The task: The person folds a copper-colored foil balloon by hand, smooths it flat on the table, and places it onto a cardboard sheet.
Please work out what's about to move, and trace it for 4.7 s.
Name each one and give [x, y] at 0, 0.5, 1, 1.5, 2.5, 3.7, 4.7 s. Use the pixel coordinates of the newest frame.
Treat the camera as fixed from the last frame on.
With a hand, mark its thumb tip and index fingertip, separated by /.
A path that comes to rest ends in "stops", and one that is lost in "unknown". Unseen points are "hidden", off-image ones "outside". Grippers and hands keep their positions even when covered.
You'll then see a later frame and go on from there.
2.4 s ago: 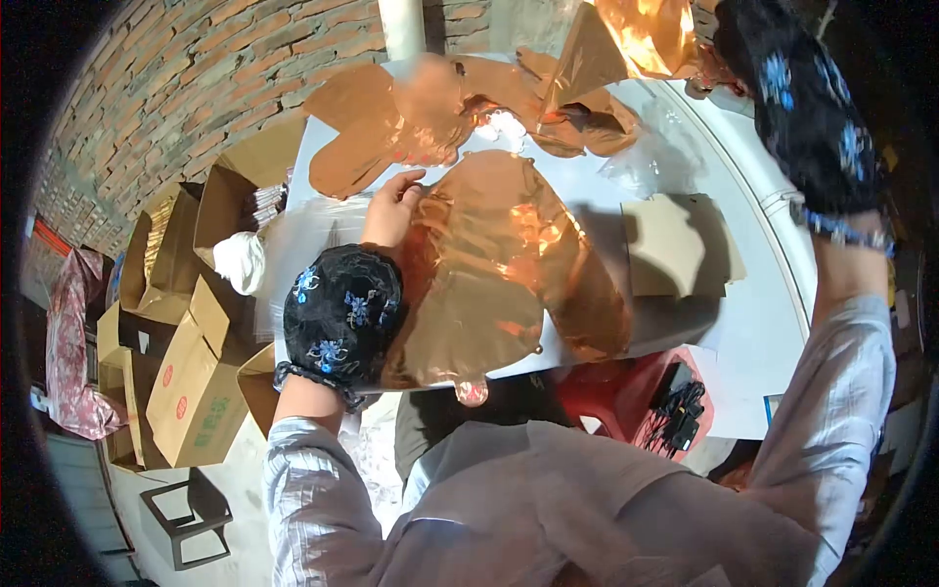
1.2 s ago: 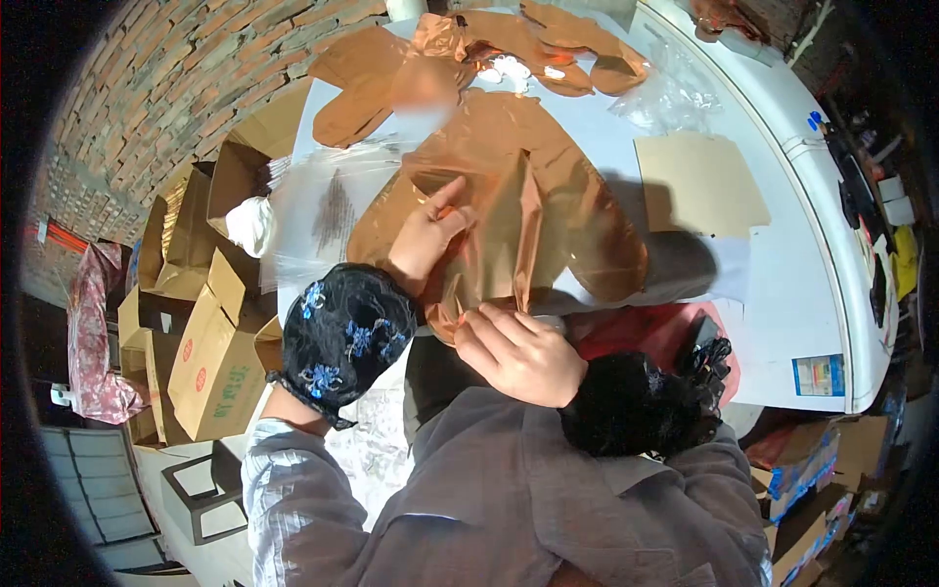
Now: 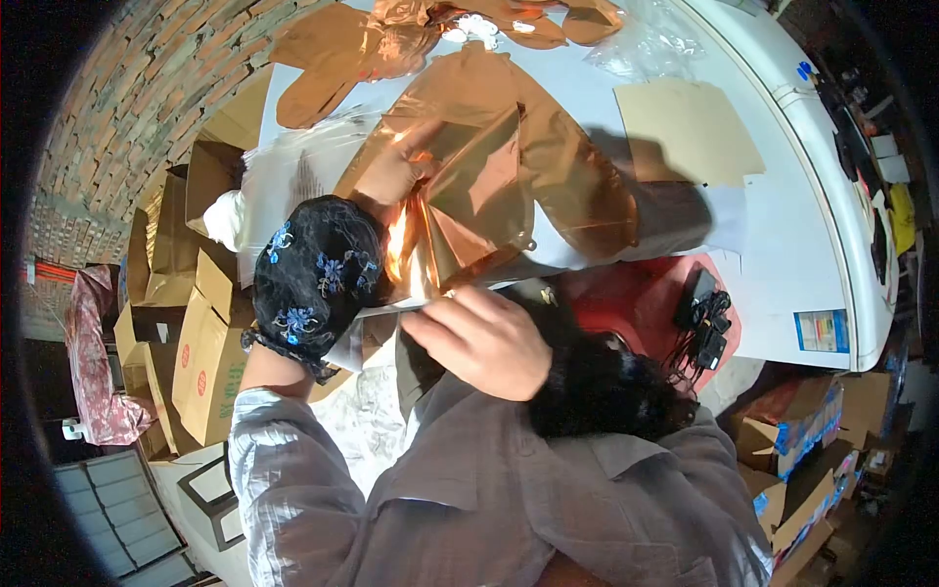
small copper foil balloon: [458, 213] [456, 212] [459, 217] [463, 220] [469, 215] [463, 217] [433, 216]
left hand: [429, 172]/[441, 123] [422, 165]/[429, 117] [422, 156]/[423, 120] [423, 154]/[417, 123] [421, 162]/[414, 134] [480, 99]/[477, 74] [445, 271]/[464, 243]
right hand: [438, 343]/[414, 319] [525, 293]/[517, 283] [543, 289]/[534, 284] [549, 294]/[539, 288] [524, 270]/[526, 244] [525, 264]/[526, 250] [510, 246]/[513, 232]

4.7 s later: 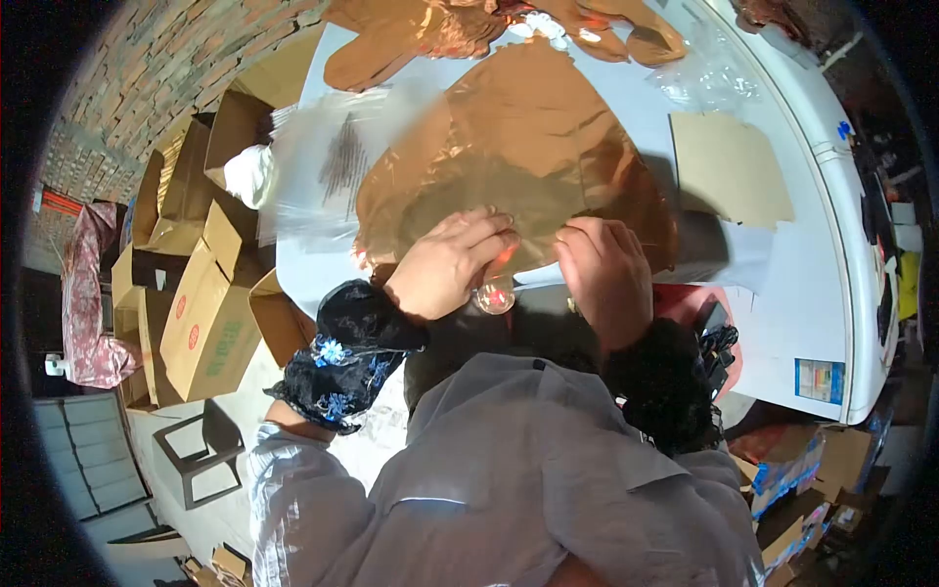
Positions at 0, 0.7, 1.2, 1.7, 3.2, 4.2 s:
small copper foil balloon: [477, 205] [475, 200] [497, 214] [497, 214] [497, 214] [484, 215]
left hand: [488, 264]/[513, 238] [487, 262]/[519, 235] [489, 82]/[500, 61] [497, 65]/[503, 49] [485, 59]/[491, 49] [535, 282]/[556, 231]
right hand: [561, 250]/[567, 237] [553, 230]/[559, 215] [605, 78]/[602, 77] [585, 75]/[575, 75] [608, 68]/[595, 65] [596, 298]/[594, 262]

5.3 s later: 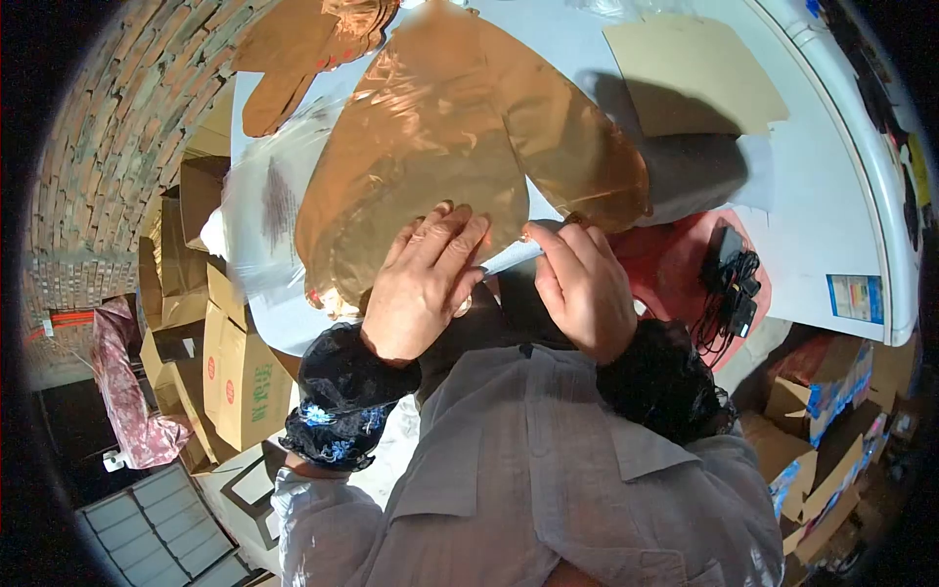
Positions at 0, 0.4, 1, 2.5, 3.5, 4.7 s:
left hand: [473, 277]/[486, 218] [474, 276]/[488, 219] [472, 276]/[484, 220] [473, 272]/[478, 221] [471, 273]/[474, 227] [471, 273]/[467, 234]
right hand: [545, 267]/[537, 229] [580, 167]/[559, 146] [518, 110]/[510, 124] [513, 110]/[501, 117] [437, 183]/[418, 177] [433, 171]/[410, 141]

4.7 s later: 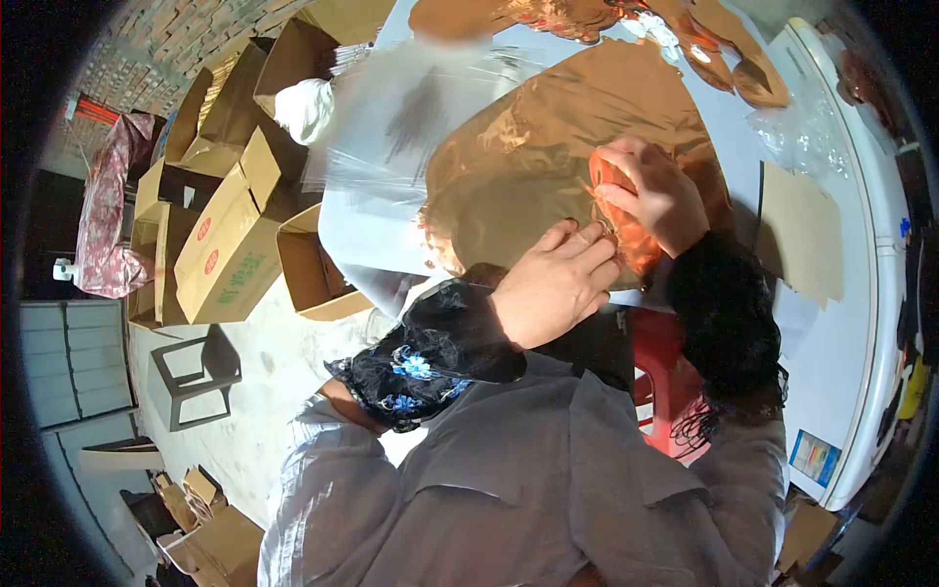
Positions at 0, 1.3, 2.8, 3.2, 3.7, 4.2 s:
small copper foil balloon: [536, 205] [537, 227] [602, 236] [606, 236] [606, 237] [598, 243]
left hand: [600, 298]/[616, 265] [450, 216]/[425, 191] [580, 291]/[589, 264] [585, 295]/[605, 243] [618, 313]/[615, 250] [440, 229]/[406, 205]

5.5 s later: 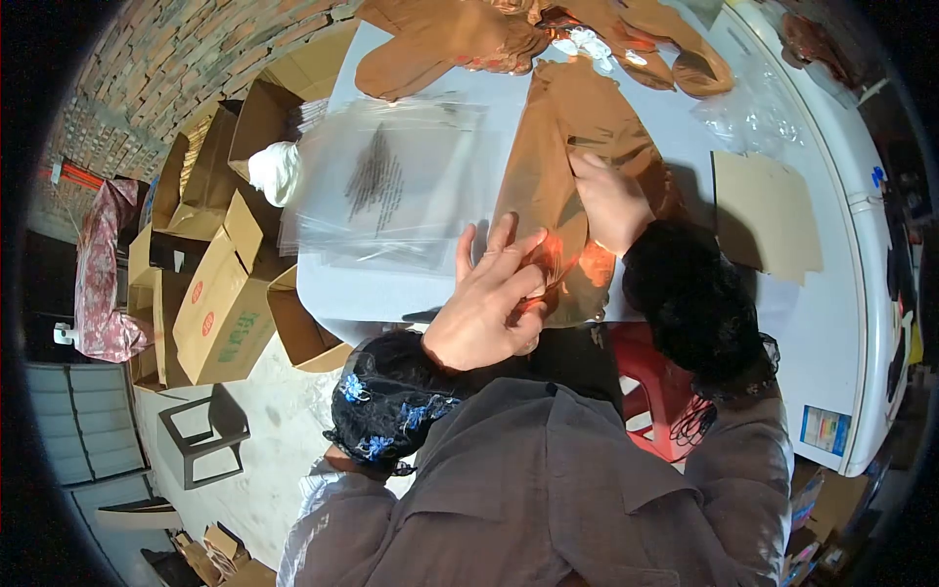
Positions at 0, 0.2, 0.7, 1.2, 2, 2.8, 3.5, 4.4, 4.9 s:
left hand: [528, 312]/[531, 294] [533, 307]/[535, 290] [519, 232]/[529, 209] [536, 244]/[549, 210] [552, 252]/[549, 197] [551, 254]/[545, 202] [487, 143]/[521, 109] [524, 94]/[542, 85] [556, 245]/[561, 184]
right hand: [586, 198]/[557, 174] [583, 200]/[564, 180] [580, 193]/[570, 182] [575, 183]/[566, 172] [580, 194]/[563, 176] [561, 238]/[553, 189] [560, 246]/[563, 197] [560, 249]/[560, 195] [562, 250]/[564, 204]

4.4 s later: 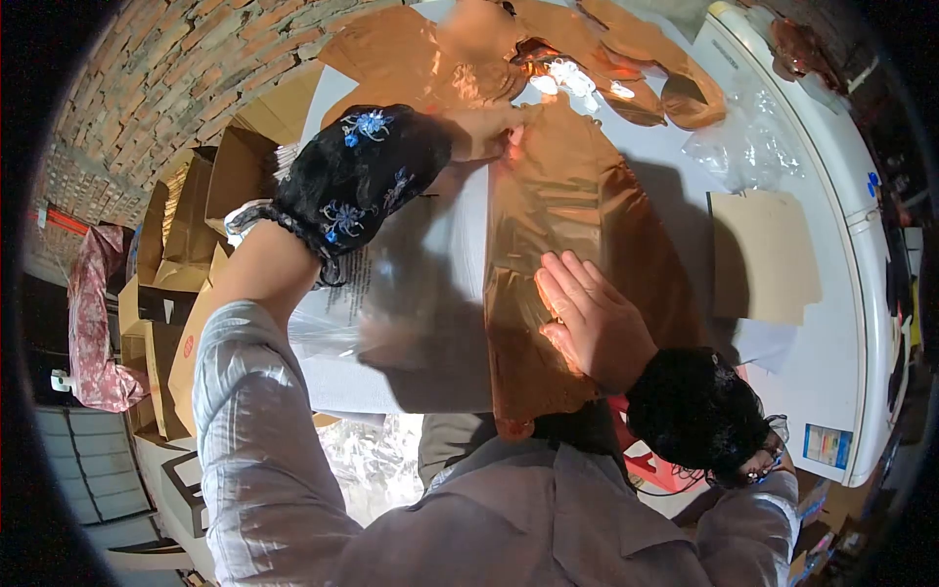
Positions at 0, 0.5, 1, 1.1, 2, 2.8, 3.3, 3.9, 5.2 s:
large copper foil balloon: [565, 249] [575, 254] [570, 259] [570, 262] [575, 261] [582, 270] [579, 279] [580, 272] [568, 267]
left hand: [502, 149]/[522, 138] [545, 339]/[549, 274] [514, 402]/[515, 351] [466, 341]/[493, 296] [535, 271]/[535, 223] [535, 278]/[535, 234] [557, 319]/[548, 270] [562, 323]/[566, 279] [558, 322]/[552, 285]
right hand: [550, 332]/[547, 275] [552, 330]/[552, 282] [549, 325]/[548, 274] [548, 326]/[547, 275] [552, 326]/[555, 274] [559, 370]/[562, 317] [600, 368]/[617, 318] [676, 344]/[703, 327] [584, 319]/[624, 272]

